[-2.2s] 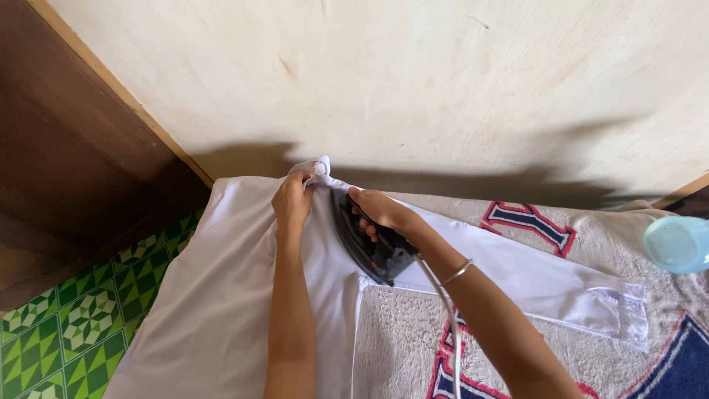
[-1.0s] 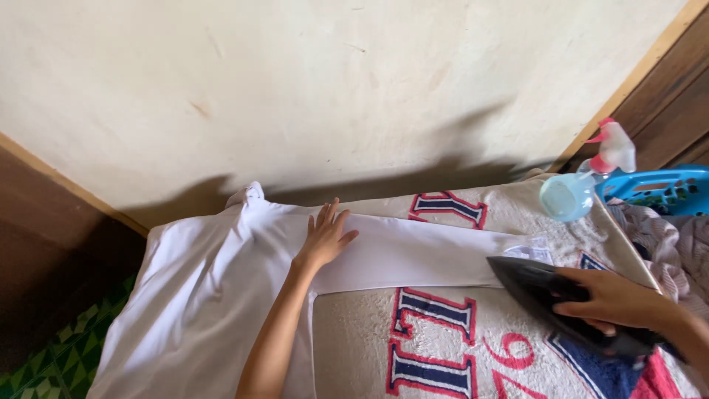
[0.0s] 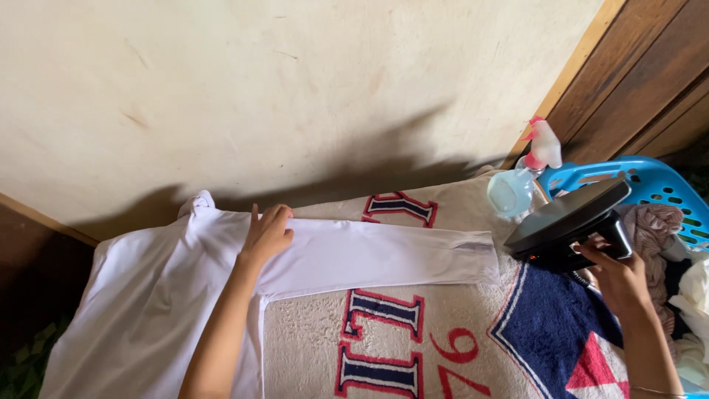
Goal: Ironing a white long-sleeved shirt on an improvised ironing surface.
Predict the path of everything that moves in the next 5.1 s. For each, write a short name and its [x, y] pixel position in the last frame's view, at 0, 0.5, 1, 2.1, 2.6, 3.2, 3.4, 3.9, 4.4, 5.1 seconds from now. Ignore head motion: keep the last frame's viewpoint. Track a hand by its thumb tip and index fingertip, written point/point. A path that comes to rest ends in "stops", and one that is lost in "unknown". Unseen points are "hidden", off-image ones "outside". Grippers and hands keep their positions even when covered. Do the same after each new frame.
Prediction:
black clothes iron: [571, 227] [560, 229] [560, 229] [560, 229] [560, 229] [503, 243] [429, 260] [408, 264] [380, 273] [329, 270]
white long-sleeved shirt: [216, 283] [236, 286] [231, 296] [254, 283] [247, 280] stops
left hand: [289, 230]/[288, 217] [227, 223]/[232, 221] [189, 238]/[198, 225] [161, 352]/[156, 328] [176, 372]/[170, 359] [270, 337]/[285, 305] [282, 337]/[299, 299] [282, 334]/[298, 300] [273, 336]/[295, 304] [236, 333]/[256, 305]
right hand: [590, 251]/[596, 244] [616, 268]/[622, 261] [444, 241]/[445, 226] [484, 286]/[467, 266] [570, 273]/[593, 271] [523, 229]/[529, 229] [426, 244]/[442, 231] [389, 261]/[417, 247] [363, 274]/[386, 251] [306, 270]/[333, 251]

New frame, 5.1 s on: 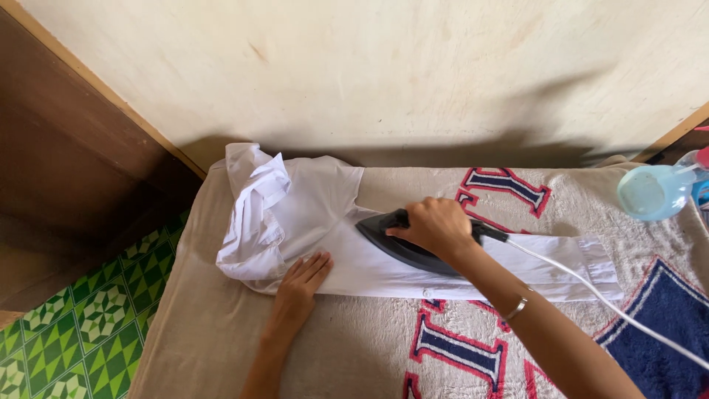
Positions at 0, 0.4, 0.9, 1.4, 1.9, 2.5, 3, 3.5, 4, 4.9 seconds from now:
black clothes iron: [415, 242] [379, 234] [492, 252] [502, 255] [390, 244] [354, 255] [340, 270] [368, 258] [350, 271] [414, 228]
left hand: [308, 281]/[330, 259] [306, 278]/[326, 263] [304, 282]/[326, 261] [292, 282]/[305, 270] [291, 282]/[299, 278] [285, 280]/[286, 283] [275, 231]/[279, 231] [284, 231]/[292, 224] [285, 232]/[296, 222] [350, 250]/[334, 222]
right hand: [387, 236]/[417, 222] [350, 229]/[376, 216] [462, 241]/[498, 234] [486, 255]/[517, 239] [370, 249]/[395, 224] [338, 270]/[358, 242] [316, 279]/[340, 256] [342, 259]/[367, 239] [324, 275]/[348, 255] [389, 221]/[418, 206]

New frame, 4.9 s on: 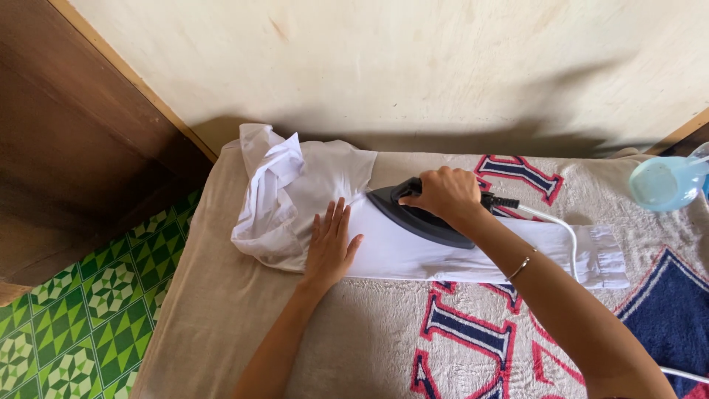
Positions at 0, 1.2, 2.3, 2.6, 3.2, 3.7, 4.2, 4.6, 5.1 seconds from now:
black clothes iron: [427, 213] [447, 238] [474, 243] [466, 252] [454, 249] [459, 256] [400, 231] [475, 249] [533, 288]
left hand: [360, 235]/[345, 206] [364, 247]/[355, 213] [360, 244]/[351, 212] [361, 242]/[352, 211] [377, 226]/[371, 199] [371, 224]/[371, 203] [347, 211]/[338, 190] [362, 222]/[351, 200] [363, 224]/[354, 202]
right hand: [401, 206]/[430, 192] [422, 238]/[450, 220] [460, 202]/[468, 218] [458, 209]/[455, 227] [438, 210]/[440, 228] [433, 232]/[453, 242] [377, 211]/[397, 221] [451, 217]/[471, 239] [518, 245]/[527, 268]

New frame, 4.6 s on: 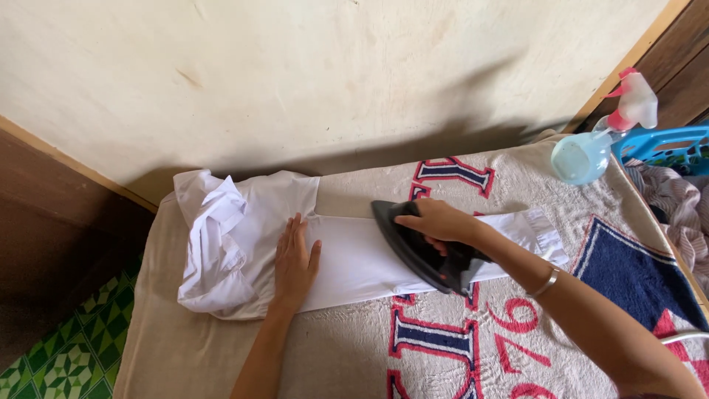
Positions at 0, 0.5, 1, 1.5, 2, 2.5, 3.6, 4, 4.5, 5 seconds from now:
black clothes iron: [427, 246] [484, 273] [414, 261] [437, 278] [448, 243] [450, 241] [499, 214] [429, 274] [487, 247] [521, 248]
right hand: [399, 221]/[421, 237] [462, 235]/[475, 255] [395, 224]/[393, 240] [443, 232]/[443, 250] [468, 202]/[458, 214] [473, 198]/[462, 209] [535, 168]/[520, 179] [409, 225]/[416, 246] [467, 210]/[475, 223] [510, 210]/[515, 226]

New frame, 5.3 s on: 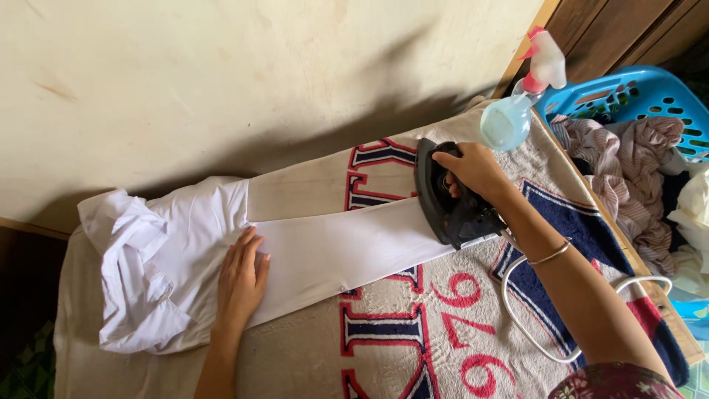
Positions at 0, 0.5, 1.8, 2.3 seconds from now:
black clothes iron: [454, 196] [495, 264] [473, 243] [329, 241]
left hand: [265, 255]/[258, 237] [266, 255]/[259, 237] [264, 257]/[259, 241] [243, 256]/[238, 237]
right hand: [437, 157]/[447, 174] [480, 239]/[491, 245] [469, 235]/[466, 223] [319, 233]/[318, 225]

